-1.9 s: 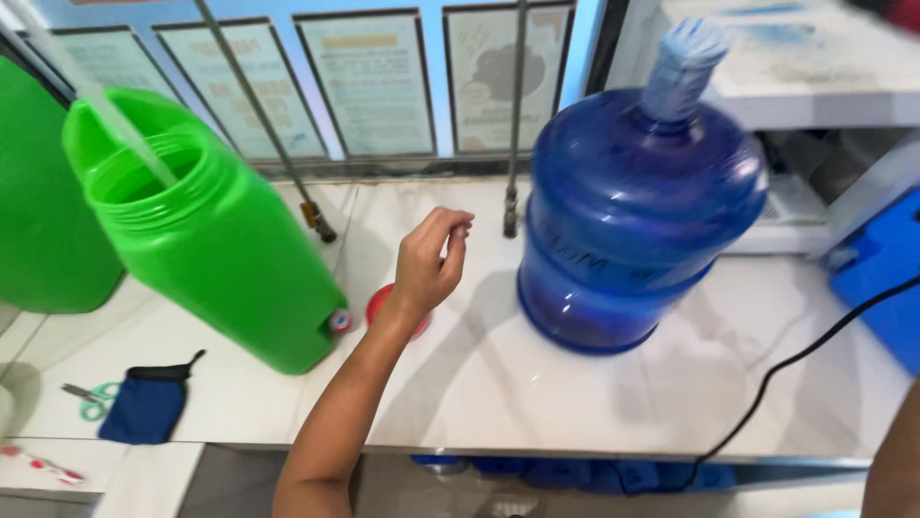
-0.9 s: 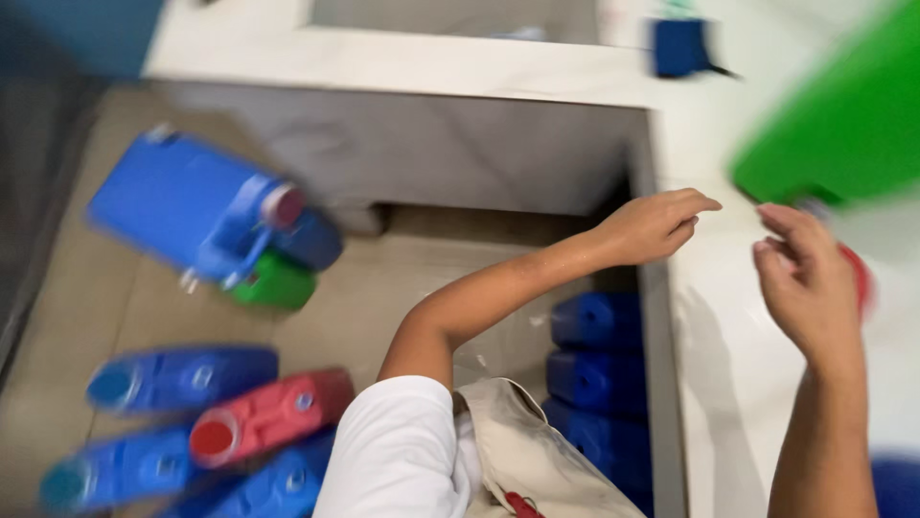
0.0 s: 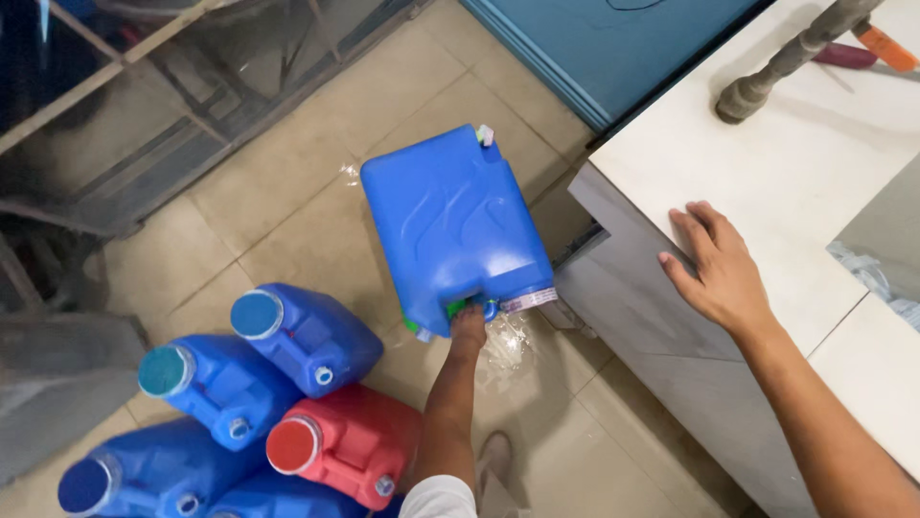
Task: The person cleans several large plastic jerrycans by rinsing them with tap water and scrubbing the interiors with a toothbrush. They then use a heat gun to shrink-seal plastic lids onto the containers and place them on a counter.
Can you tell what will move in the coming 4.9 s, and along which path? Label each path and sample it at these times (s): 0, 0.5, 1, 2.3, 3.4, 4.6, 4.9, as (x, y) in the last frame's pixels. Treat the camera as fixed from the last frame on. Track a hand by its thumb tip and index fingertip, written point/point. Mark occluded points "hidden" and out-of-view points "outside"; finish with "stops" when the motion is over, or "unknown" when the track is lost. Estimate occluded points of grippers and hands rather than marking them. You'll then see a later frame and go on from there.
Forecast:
blue plastic jerrycan: (453, 227) (329, 215) outside outside outside outside outside
red screw lid: (528, 301) (395, 107) outside outside outside outside outside
small plastic spout seal: hidden hidden hidden (907, 333) (896, 342) outside outside
left hand: (485, 320)/(482, 302) (301, 174)/(276, 141) outside outside outside outside outside
right hand: (667, 256)/(677, 216) (686, 230)/(699, 196) outside outside outside outside outside

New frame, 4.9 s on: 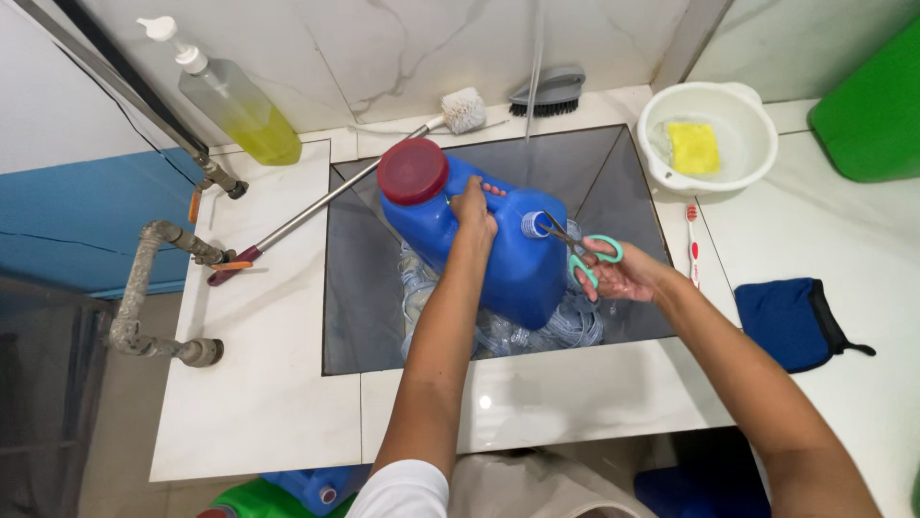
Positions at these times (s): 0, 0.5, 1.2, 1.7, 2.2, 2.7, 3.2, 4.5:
blue plastic jerrycan: (486, 245) (492, 240) (487, 244) (475, 258) (470, 255) (485, 275) (490, 277) (525, 269)
red screw lid: (413, 171) (436, 168) (438, 173) (388, 217) (419, 178) (470, 209) (493, 206) (598, 239)
teal-handled scissors: (585, 252) (587, 234) (546, 253) (616, 224) (712, 234) (783, 227) (794, 249) (794, 249)
small plastic spout seal: (536, 224) (546, 263) (539, 281) (609, 247) (696, 230) (766, 248) hidden hidden
left hand: (478, 167)/(479, 173) (501, 193)/(500, 197) (501, 204)/(502, 209) (461, 193)/(466, 195) (438, 241)/(435, 244) (432, 268)/(430, 249) (448, 262)/(445, 245) (533, 234)/(528, 218)
right hand: (588, 233)/(584, 274) (568, 240)/(573, 237) (548, 266)/(554, 252) (611, 230)/(619, 217) (714, 241)/(732, 235) (774, 249)/(786, 227) (659, 213)/(659, 209) (554, 236)/(566, 203)

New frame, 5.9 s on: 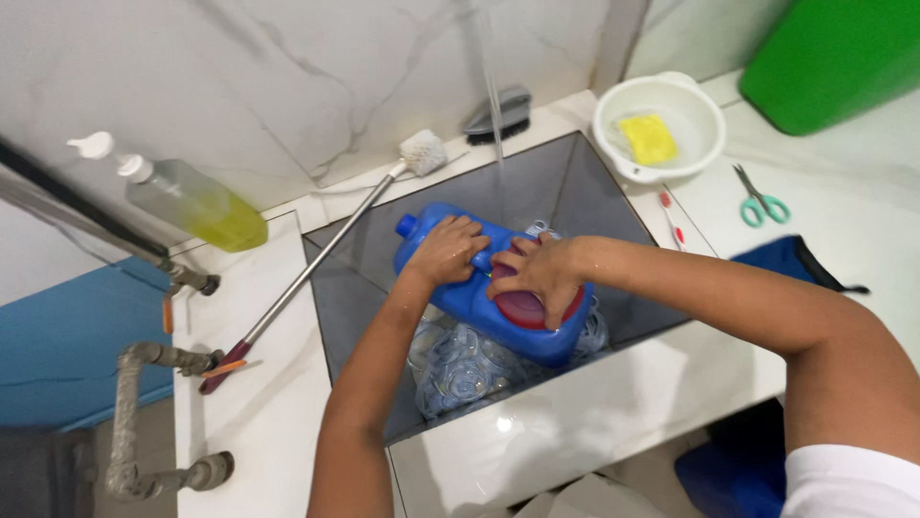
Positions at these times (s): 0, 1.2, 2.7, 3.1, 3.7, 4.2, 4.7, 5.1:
blue plastic jerrycan: (492, 292) (500, 290) (422, 296) (377, 324) (438, 309) (460, 303) (502, 254) (494, 269)
red screw lid: (536, 292) (462, 168) (686, 257) stops
long-handled bottle brush: (319, 262) (319, 262) (319, 262) (319, 262) (319, 262) (319, 262) (309, 255) (327, 204)
left hand: (471, 261)/(478, 249) (503, 276)/(486, 252) (400, 336)/(379, 325) (322, 354)/(302, 369) (400, 320)/(394, 330) (440, 313)/(429, 298) (483, 247)/(467, 232) (478, 228)/(472, 211)
right hand: (561, 325)/(492, 298) (478, 148)/(463, 141) (503, 206)/(500, 197) (454, 210)/(459, 208) (482, 153)/(477, 161) (467, 154)/(462, 167) (308, 271)/(278, 266) (344, 247)/(329, 253)

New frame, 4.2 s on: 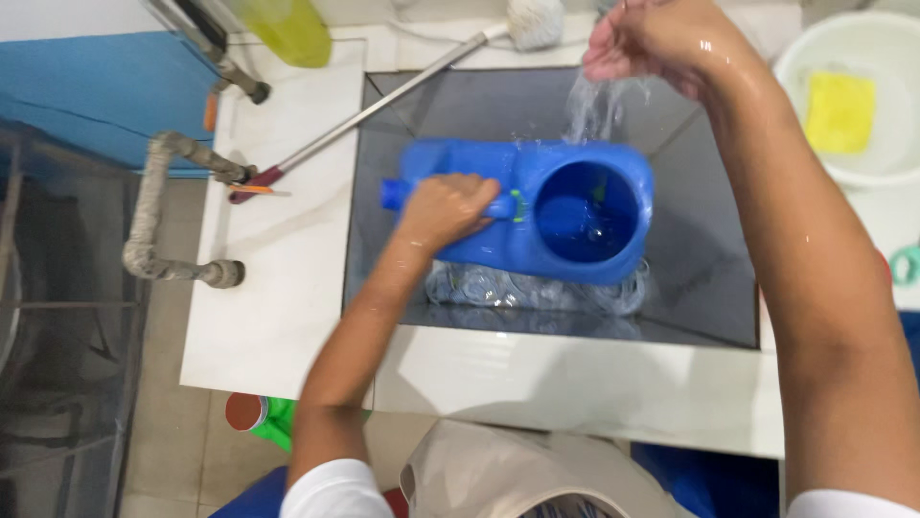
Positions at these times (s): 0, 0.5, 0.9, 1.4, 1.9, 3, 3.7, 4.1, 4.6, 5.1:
blue plastic jerrycan: (520, 210) (579, 170) (553, 186) (563, 187) (581, 198) (522, 211) (525, 206) (525, 206) (531, 205) (576, 211)
long-handled bottle brush: (391, 98) (391, 91) (450, 33) (596, 0) outside (572, 245) (582, 231) (567, 261) (576, 252) (799, 231)
left hand: (494, 211)/(489, 191) (572, 155)/(564, 129) (578, 131)/(581, 106) (590, 129)/(563, 117) (594, 158)/(575, 137) (511, 214)/(484, 200) (512, 213)/(487, 196) (510, 216)/(485, 196) (525, 210)/(497, 190) (594, 153)/(556, 156)
right hand: (612, 25)/(597, 43) (375, 107)/(346, 89) (420, 94)/(402, 95) outside outside (576, 299)/(611, 302) (644, 263)/(634, 292) (607, 299)/(612, 317) (606, 311)/(624, 323) outside

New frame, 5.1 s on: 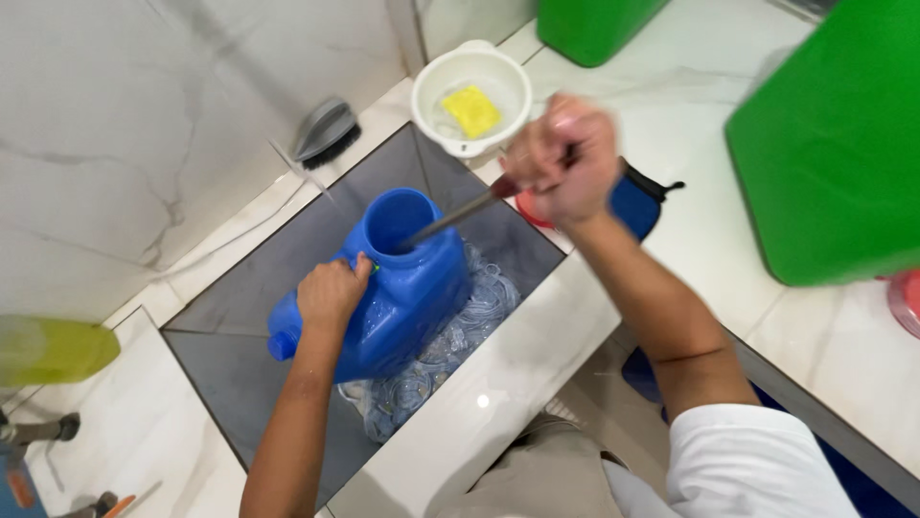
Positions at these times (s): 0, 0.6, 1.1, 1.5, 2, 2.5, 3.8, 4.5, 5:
blue plastic jerrycan: (382, 299) (384, 280) (433, 280) (443, 280) stops
long-handled bottle brush: (463, 214) (645, 194) (568, 257) stops
red lid with printed seal band: (907, 299) (907, 299) (907, 299) outside (846, 330) (679, 265) outside outside outside
left hand: (364, 255)/(346, 276) (349, 214)/(337, 239) (438, 235)/(414, 241) (589, 244)/(581, 230) (807, 270)/(863, 316) (627, 224)/(672, 234) outside outside outside
right hand: (576, 126)/(573, 162) (846, 210)/(823, 215) (727, 275)/(729, 252) (891, 321)/(902, 301) (868, 323)/(852, 320) outside outside outside outside

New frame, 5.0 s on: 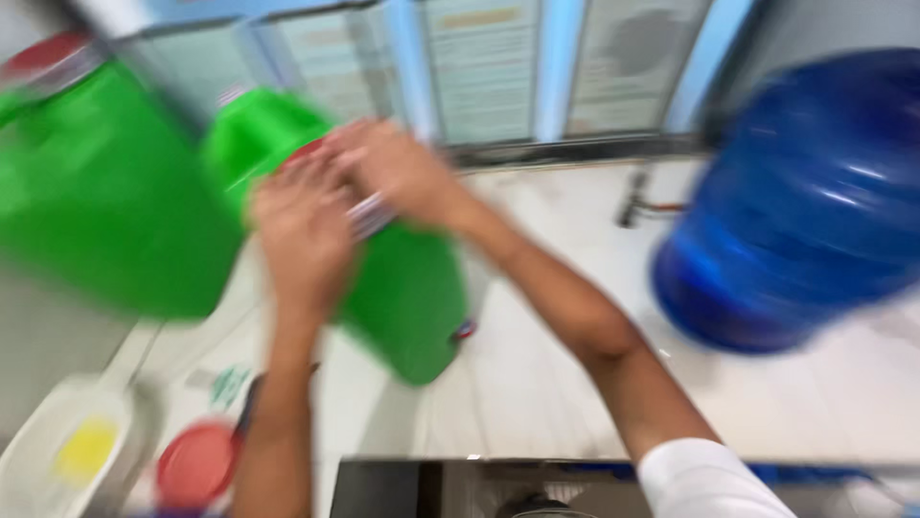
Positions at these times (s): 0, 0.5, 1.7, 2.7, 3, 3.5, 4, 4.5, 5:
green plastic jerrycan: (352, 252) (352, 252) (371, 242) (191, 209) (219, 223) (197, 340) stops
red lid with printed seal band: (338, 184) hidden (383, 186) (128, 103) hidden hidden hidden hidden hidden
left hand: (337, 187)/(347, 151) (390, 193)/(414, 168) (312, 137)/(306, 123) (240, 278)/(99, 280) (237, 273)/(147, 242) outside outside outside outside
right hand: (339, 183)/(327, 164) (383, 199)/(389, 185) (395, 355)/(459, 297) (253, 241)/(281, 212) (257, 210)/(277, 178) outside outside outside outside

